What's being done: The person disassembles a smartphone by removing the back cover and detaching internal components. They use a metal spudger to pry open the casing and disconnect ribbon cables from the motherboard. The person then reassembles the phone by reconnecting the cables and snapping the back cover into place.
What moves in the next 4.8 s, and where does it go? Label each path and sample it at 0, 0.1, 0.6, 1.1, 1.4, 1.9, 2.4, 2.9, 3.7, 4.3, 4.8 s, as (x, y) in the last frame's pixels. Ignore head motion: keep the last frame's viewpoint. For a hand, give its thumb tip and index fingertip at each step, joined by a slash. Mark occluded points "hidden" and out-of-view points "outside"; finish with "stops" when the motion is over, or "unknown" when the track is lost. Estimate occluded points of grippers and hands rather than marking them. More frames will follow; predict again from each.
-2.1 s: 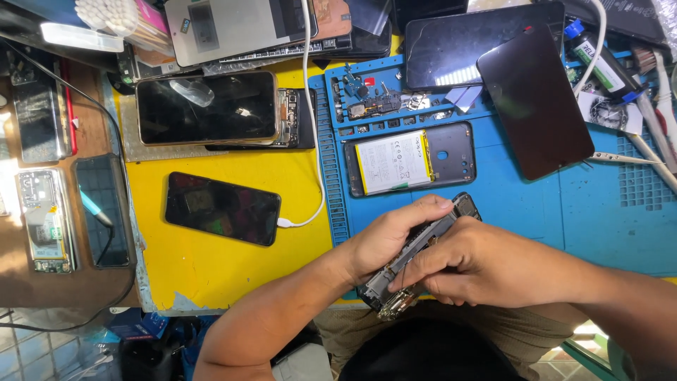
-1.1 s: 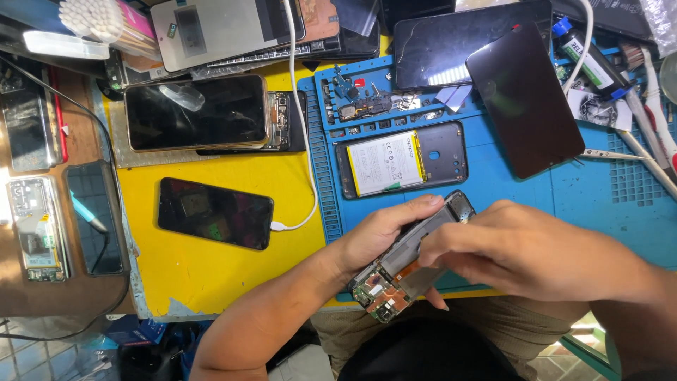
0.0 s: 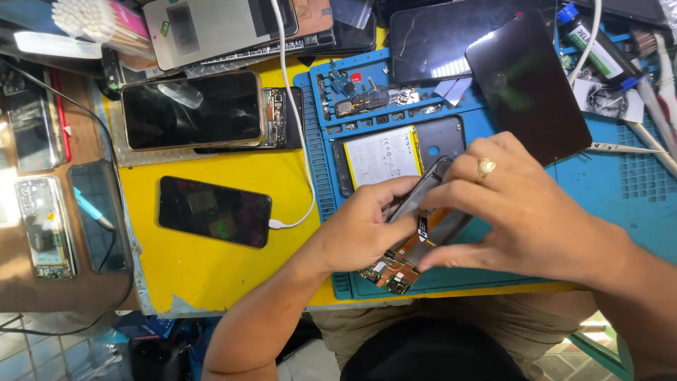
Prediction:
smartphone frame with cracked screen and orange ribbon cable: (415, 229) (413, 227) (426, 200) (436, 202) (412, 191) (412, 186) (407, 196) (410, 190) (419, 188) (423, 193) (421, 205)
green motherboard with copper shielding: (389, 272) (390, 273) (383, 260) (375, 245) (370, 236) (373, 231) (363, 240) (364, 232) hidden hidden hidden
left hand: (417, 218)/(446, 199) (421, 215)/(444, 195) (428, 227)/(413, 166) (443, 244)/(420, 192) (416, 238)/(405, 184) (417, 233)/(405, 181) (414, 243)/(398, 188) (410, 240)/(403, 186) (413, 232)/(414, 186) (417, 230)/(419, 185) (422, 250)/(418, 202)
right hand: (422, 258)/(434, 206) (417, 239)/(438, 215) (452, 162)/(473, 179) (470, 146)/(484, 159) (475, 175)/(464, 121) (437, 211)/(451, 117) (431, 236)/(428, 106) (425, 228)/(431, 103) (423, 221)/(440, 126) (421, 216)/(426, 123) (423, 236)/(408, 131)

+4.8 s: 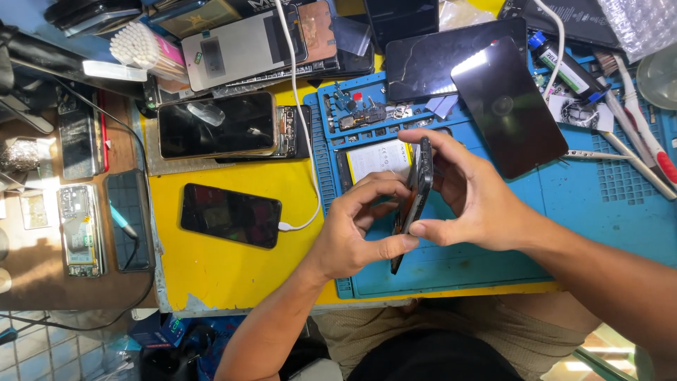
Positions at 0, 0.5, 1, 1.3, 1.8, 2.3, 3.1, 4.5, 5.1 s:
smartphone frame with cracked screen and orange ribbon cable: (413, 201) (417, 206) (422, 211) (426, 226) (414, 242) (403, 216) (391, 190) (407, 189) (384, 181)
green motherboard with copper shielding: hidden hidden hidden (387, 235) hidden hidden (363, 153) (410, 144) (404, 162)
left hand: (413, 240)/(410, 199) (417, 249)/(414, 203) (421, 258)/(417, 212) (423, 266)/(411, 220) (415, 274)/(418, 252) (400, 251)/(413, 235) (416, 217)/(392, 145) (382, 177)/(382, 170) (384, 181)/(383, 184)
right hand: (414, 228)/(402, 138) (415, 234)/(399, 146) (424, 248)/(401, 157) (489, 196)/(413, 148) (441, 256)/(388, 220) (431, 253)/(381, 184) (419, 237)/(398, 145) (435, 195)/(393, 173) (416, 186)/(390, 172)

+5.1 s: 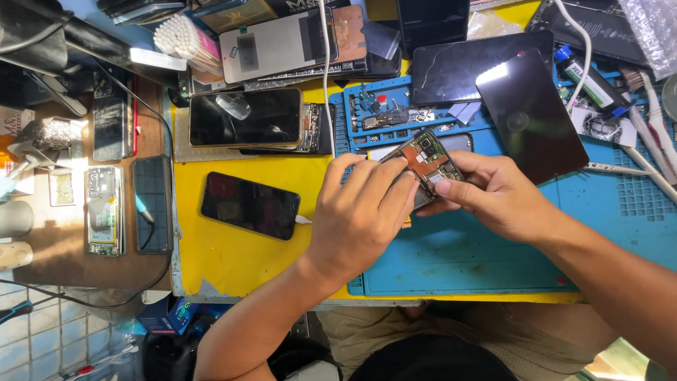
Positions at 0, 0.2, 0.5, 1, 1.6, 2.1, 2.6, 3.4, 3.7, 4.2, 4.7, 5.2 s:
smartphone frame with cracked screen and orange ribbon cable: (407, 178) (411, 176) (409, 173) (411, 158) (401, 164) (405, 164) (408, 162) (408, 216) (432, 217) (432, 232) (431, 237) (436, 233)
green motherboard with copper shielding: (428, 161) (430, 162) (428, 161) (444, 149) (437, 157) (439, 159) (443, 152) (422, 171) (440, 177) (443, 196) (443, 210) (444, 211)
perforated metal tweezers: (615, 168) (615, 168) (615, 168) (615, 168) (615, 168) (615, 168) (615, 168) (625, 172) (611, 174) outside (597, 243) (596, 249)
left hand: (409, 176)/(408, 179) (411, 177)/(409, 179) (410, 173)/(407, 177) (425, 166)/(423, 161) (413, 166)/(419, 165) (415, 170)/(419, 167) (432, 173)/(428, 165) (425, 175)/(435, 158) (448, 187)/(449, 180) (453, 209)/(455, 186) (456, 218)/(451, 216) (458, 220)/(455, 215)
right hand: (438, 186)/(411, 171) (436, 189)/(410, 169) (434, 191)/(409, 169) (450, 179)/(424, 156) (461, 172)/(421, 160) (462, 174)/(424, 160) (465, 163)/(430, 162) (610, 177)/(606, 166) (610, 186)/(604, 173) outside (534, 234)/(548, 227) (531, 233)/(543, 226)

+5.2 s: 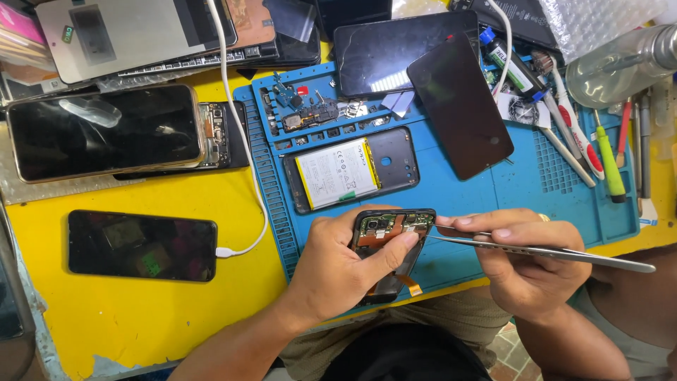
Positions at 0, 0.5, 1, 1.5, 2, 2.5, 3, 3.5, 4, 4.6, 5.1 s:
smartphone frame with cracked screen and orange ribbon cable: (389, 257) (384, 257) (378, 252) (374, 257) (376, 258) (382, 261) (308, 201) (298, 203) (317, 172) (322, 157) (329, 201)
green motherboard with copper shielding: (392, 229) (387, 226) (379, 216) (390, 218) (386, 213) (396, 207) (377, 172) (363, 181) (374, 175) stops
perforated metal tweezers: (545, 251) (512, 224) (496, 208) (480, 241) (421, 251) (468, 283) (395, 160) (396, 163) (444, 167) (437, 218) (492, 159)
left hand: (410, 239)/(405, 232) (405, 235)/(397, 234) (399, 224)/(394, 219) (387, 214)/(401, 201) (376, 212)/(406, 194) (380, 243)/(404, 193) (296, 191)/(291, 143) (270, 197)/(256, 133) (294, 174)/(274, 133) (335, 198)/(271, 121) (309, 191)/(360, 149)
right hand: (482, 240)/(497, 236) (475, 229)/(489, 212) (470, 220)/(481, 205) (428, 241)/(433, 208) (405, 237)/(411, 199) (440, 211)/(440, 204) (395, 164)/(389, 158) (391, 164)/(386, 170) (421, 168)/(388, 168) (373, 224)/(364, 203) (454, 167)/(439, 149)

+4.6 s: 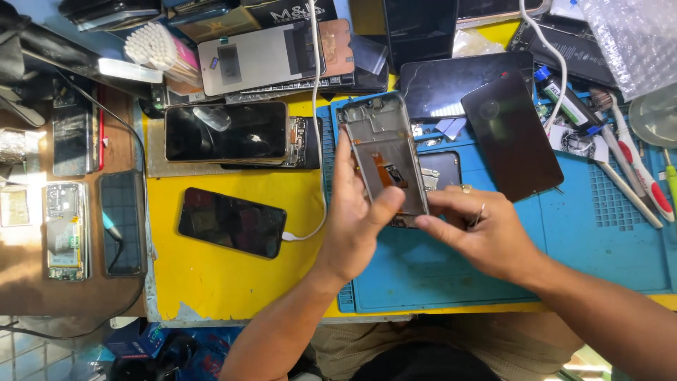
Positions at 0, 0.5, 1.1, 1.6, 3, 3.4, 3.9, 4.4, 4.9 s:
smartphone frame with cracked screen and orange ribbon cable: (385, 161) (386, 194) (413, 217) (420, 227) (419, 239) (420, 248) (424, 255) (424, 259) (385, 214)
perforated metal tweezers: (478, 217) (511, 165) (640, 193) (603, 198) stops
silver metal spudger with blade tip: (622, 161) (622, 161) (622, 161) (622, 161) (661, 178) (641, 210) (610, 240) (556, 309) (610, 188)
left hand: (392, 191)/(348, 129) (372, 181)/(418, 157) (389, 172)/(460, 182) (399, 179)/(465, 196) (408, 195)/(468, 205) (414, 207)/(470, 221) (428, 228)/(476, 232) (419, 228)/(482, 242) (338, 155)/(418, 150)
right hand: (421, 225)/(416, 206) (500, 180)/(489, 162) (608, 187)/(608, 172) outside (655, 212)/(655, 210) (599, 223)/(610, 208) (547, 251)/(560, 241) (516, 283)/(503, 275) (584, 222)/(588, 216)

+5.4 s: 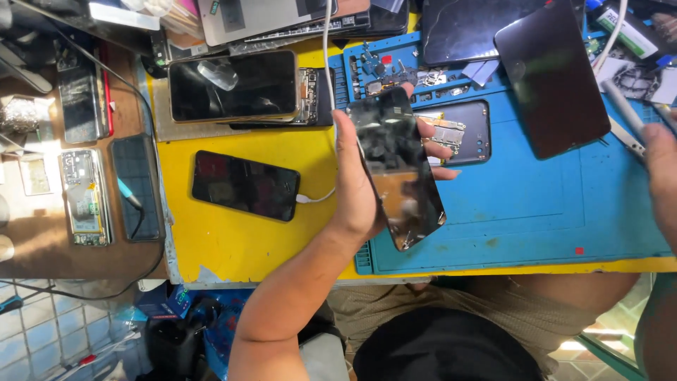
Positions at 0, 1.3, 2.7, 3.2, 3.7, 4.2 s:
smartphone frame with cracked screen and orange ribbon cable: (397, 169) (435, 230) (443, 201) (446, 200) (448, 193) (470, 191)
silver metal spudger with blade tip: hidden hidden (655, 198) (639, 214) (648, 170) (606, 117)
left hand: (337, 115)/(413, 86) (453, 228)/(464, 244) (411, 149)/(497, 160) (417, 154)/(495, 166) (428, 158)/(496, 163) (439, 186)/(499, 185)

